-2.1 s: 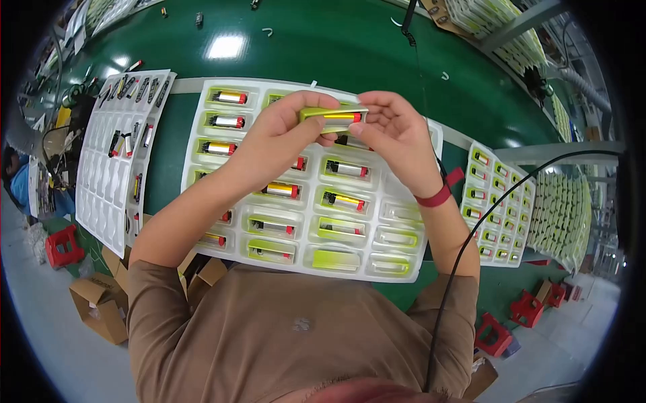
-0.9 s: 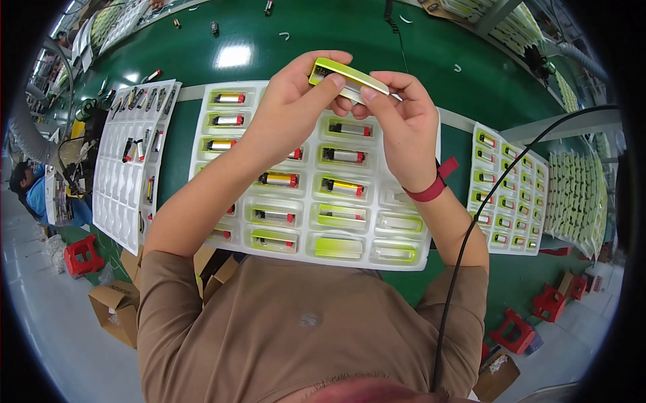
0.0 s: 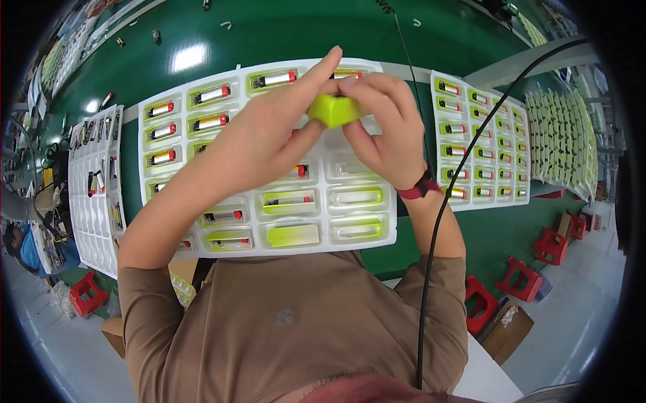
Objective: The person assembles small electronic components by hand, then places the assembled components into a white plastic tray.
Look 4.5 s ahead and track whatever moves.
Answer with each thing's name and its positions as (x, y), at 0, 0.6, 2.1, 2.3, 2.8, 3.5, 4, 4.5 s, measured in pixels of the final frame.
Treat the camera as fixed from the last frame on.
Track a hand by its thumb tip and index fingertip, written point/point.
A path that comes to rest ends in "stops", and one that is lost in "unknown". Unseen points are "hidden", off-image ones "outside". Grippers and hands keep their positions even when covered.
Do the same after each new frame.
green casing with yellow battery: (334, 109) (338, 130) (373, 103) (341, 132) (336, 135) stops
green and clear plastic casing: (350, 167) (350, 167) (350, 167) (355, 165) (368, 158) (179, 127) (212, 91) (250, 126)
silver battery module with red cap: (206, 4) (206, 4) (206, 4) (206, 4) (206, 4) (219, 16) (242, 36) (254, 74)
left hand: (311, 125)/(335, 67) (317, 140)/(360, 77) (335, 146)/(344, 120) (338, 187)/(339, 178) (344, 171)/(339, 162) (178, 144)/(185, 117) (190, 86)/(221, 81) (247, 106)/(255, 72)
right hand: (348, 112)/(345, 85) (346, 116)/(342, 105) (372, 124)/(371, 109) (360, 135)/(354, 125) (309, 42)/(309, 36) outside (274, 33)/(265, 24) (283, 82)/(267, 59)

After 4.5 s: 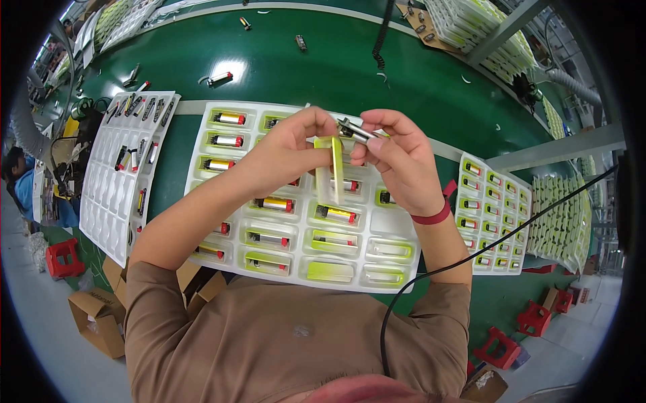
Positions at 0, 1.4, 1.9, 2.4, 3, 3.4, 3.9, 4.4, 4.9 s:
green and clear plastic casing: (328, 169) (341, 141) (341, 148) (352, 164) (400, 221) (394, 220) stops
green and clear plastic casing: (390, 248) (390, 248) (390, 248) (390, 248) (390, 248) (369, 199) (320, 139) (352, 178) (357, 151)
silver battery module with red cap: (359, 132) (342, 143) (341, 153) (362, 177) (383, 204) (396, 220) stops
silver battery module with red cap: (301, 42) (301, 42) (301, 42) (301, 42) (347, 48) (361, 51) (375, 71) (363, 138) (366, 152)
left hand: (332, 152)/(342, 124) (328, 145)/(343, 132) (334, 149)/(347, 131) (320, 166)/(343, 151) (373, 256)/(378, 252) (358, 205)/(371, 194) (297, 126)/(322, 125) (351, 169)/(363, 152) (328, 141)/(350, 135)
right hand: (371, 145)/(362, 120) (362, 148)/(364, 137) (354, 152)/(357, 131) (366, 176)/(361, 152) (413, 226)/(413, 217) (365, 57)/(366, 51) (372, 61)/(361, 53) (373, 142)/(376, 123) (378, 166)/(382, 143)

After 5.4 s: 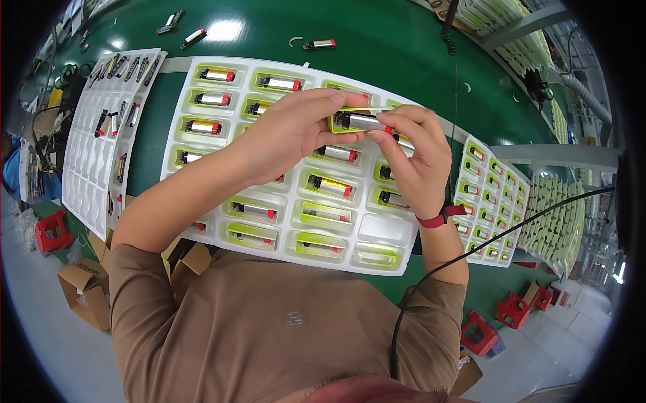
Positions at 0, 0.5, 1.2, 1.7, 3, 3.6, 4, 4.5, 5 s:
green and clear plastic casing: (361, 120) (359, 126) (369, 120) (381, 231) (385, 228) stops
green and clear plastic casing: (376, 256) (376, 256) (376, 256) (376, 256) (340, 105) (358, 131) (360, 134) (361, 128) (389, 225)
silver battery module with red cap: (363, 122) (362, 129) hidden hidden (387, 228) stops
silver battery module with red cap: (320, 43) (320, 43) (320, 43) hidden (352, 94) (358, 130) (361, 133) (357, 134) (389, 229)
left hand: (337, 92)/(366, 102) (348, 126)/(363, 112) (343, 123)/(367, 101) (346, 268)/(357, 264) (366, 134)/(368, 125) (336, 118)/(362, 114) (352, 124)/(368, 120) (340, 131)/(357, 113) (352, 190)/(383, 173)
right hand: (376, 138)/(383, 117) (375, 132)/(376, 109) (384, 139)/(388, 120) (396, 246)/(397, 234) (377, 122)/(372, 97) (391, 154)/(386, 136) (389, 162)/(379, 139) (375, 145)/(380, 126) (409, 229)/(412, 219)

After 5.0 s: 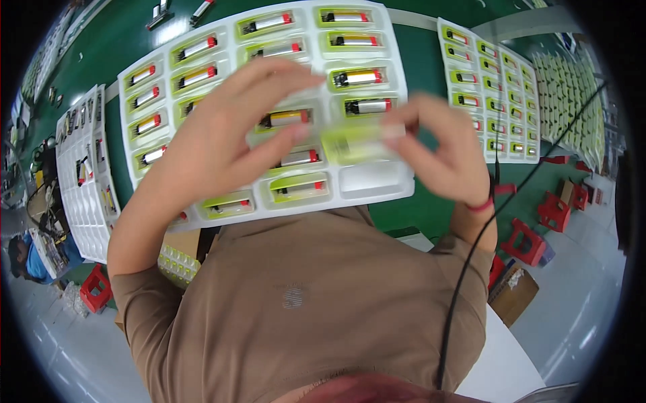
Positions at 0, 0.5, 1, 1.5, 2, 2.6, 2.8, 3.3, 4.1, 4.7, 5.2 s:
green and clear plastic casing: (361, 141) (388, 188) (388, 188) (388, 188) (388, 188) (388, 188) (388, 188) hidden hidden hidden hidden
silver battery module with red cap: (363, 146) (390, 188) (390, 188) (390, 188) (390, 188) (390, 188) hidden hidden hidden hidden hidden
white plastic tray of components: (252, 116) (252, 116) (249, 116) (274, 113) (504, 132) (499, 101) (504, 110) (500, 97) stops
green and clear plastic casing: hidden hidden hidden hidden hidden hidden hidden hidden outside (296, 29) (305, 25)
silver battery module with red cap: (202, 10) (202, 10) (202, 10) (202, 10) (202, 10) (202, 10) (202, 10) (202, 10) outside (308, 2) (301, 14)
left hand: (289, 116)/(317, 81) (133, 134)/(125, 118) (130, 149)/(125, 129) (104, 129)/(114, 94) (451, 84)/(449, 50) (460, 83)/(451, 52) (476, 98)/(474, 69) (248, 30)/(254, 24) (320, 3)/outside (279, 5)/(294, 6) (279, 14)/(301, 15)
right hand: (389, 139)/(388, 126) (412, 126)/(413, 102) (408, 93)/(411, 76) (462, 87)/(462, 67) (558, 148)/(557, 140) (553, 115)/(552, 108) (547, 121)/(546, 110) (400, 5)/outside outside (336, 14)/(331, 6) (338, 25)/(332, 14)

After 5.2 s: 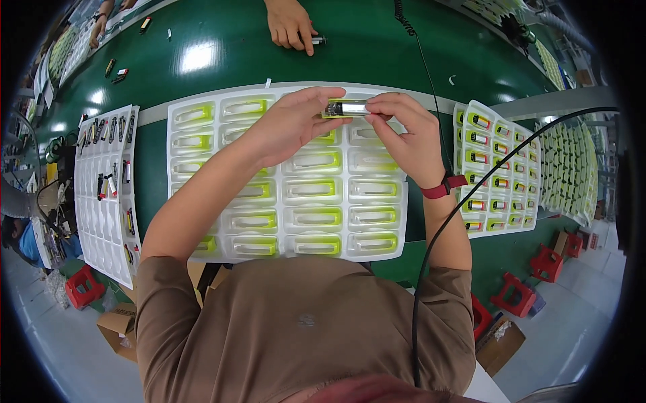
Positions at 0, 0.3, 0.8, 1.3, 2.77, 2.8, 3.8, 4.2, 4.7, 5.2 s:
green and clear plastic casing: (345, 109) (343, 111) (347, 113) (353, 108) (358, 130) (358, 131) (377, 164) (389, 108) (369, 106) (369, 106)
silver battery module with red cap: (349, 108) (347, 109) (349, 114) hidden (354, 129) (354, 129) (386, 152) (391, 106) (373, 106) (373, 106)
green and clear plastic casing: (367, 134) (367, 134) (367, 134) (367, 134) (367, 134) (367, 134) (367, 134) (367, 134) (383, 130) (236, 144)
left hand: (326, 95)/(343, 96) (329, 96)/(349, 99) (334, 115)/(346, 104) (333, 110)/(345, 95) (349, 133)/(366, 114) (348, 132)/(365, 112) (339, 143)/(377, 111) (366, 122)/(369, 106) (366, 133)/(369, 128) (224, 146)/(236, 116)
right hand: (376, 117)/(373, 107) (377, 119)/(373, 109) (366, 119)/(366, 102) (367, 115)/(372, 103) (357, 130)/(359, 113) (358, 129)/(360, 111) (387, 160)/(394, 151) (397, 106)/(396, 97) (384, 83)/(384, 74) (237, 1)/outside

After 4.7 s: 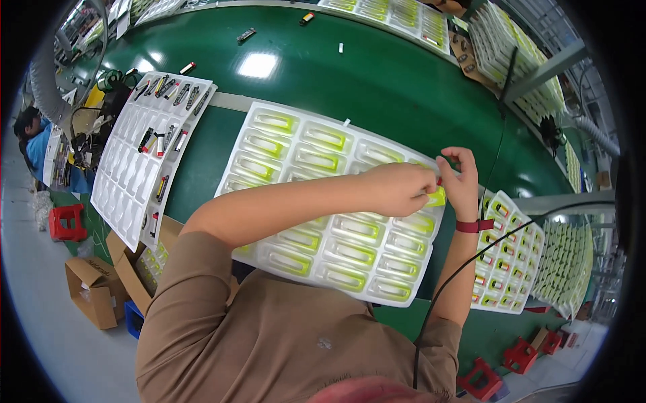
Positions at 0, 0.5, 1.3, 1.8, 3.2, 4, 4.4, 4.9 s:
green and clear plastic casing: (432, 197) (316, 163) (323, 123) (351, 139) (347, 139) (331, 155) (279, 148) (252, 154)
yellow battery module with red cap: (307, 18) (307, 18) (337, 117) (353, 137) (349, 137) (357, 156) (235, 113) hidden
left hand: (418, 196)/(421, 192) (308, 160)/(324, 139) (300, 113)/(320, 114) (329, 124)/(347, 126) (334, 134)/(345, 126) (343, 132)/(356, 132) (279, 157)/(292, 135) (258, 155)/(269, 142)
right hand: (441, 159)/(444, 151) (338, 34)/(326, 19) (354, 119)/(348, 105) (368, 142)/(367, 132) (355, 144)/(360, 132) (375, 166)/(378, 155) (242, 107)/(237, 96) (163, 99)/(159, 95)

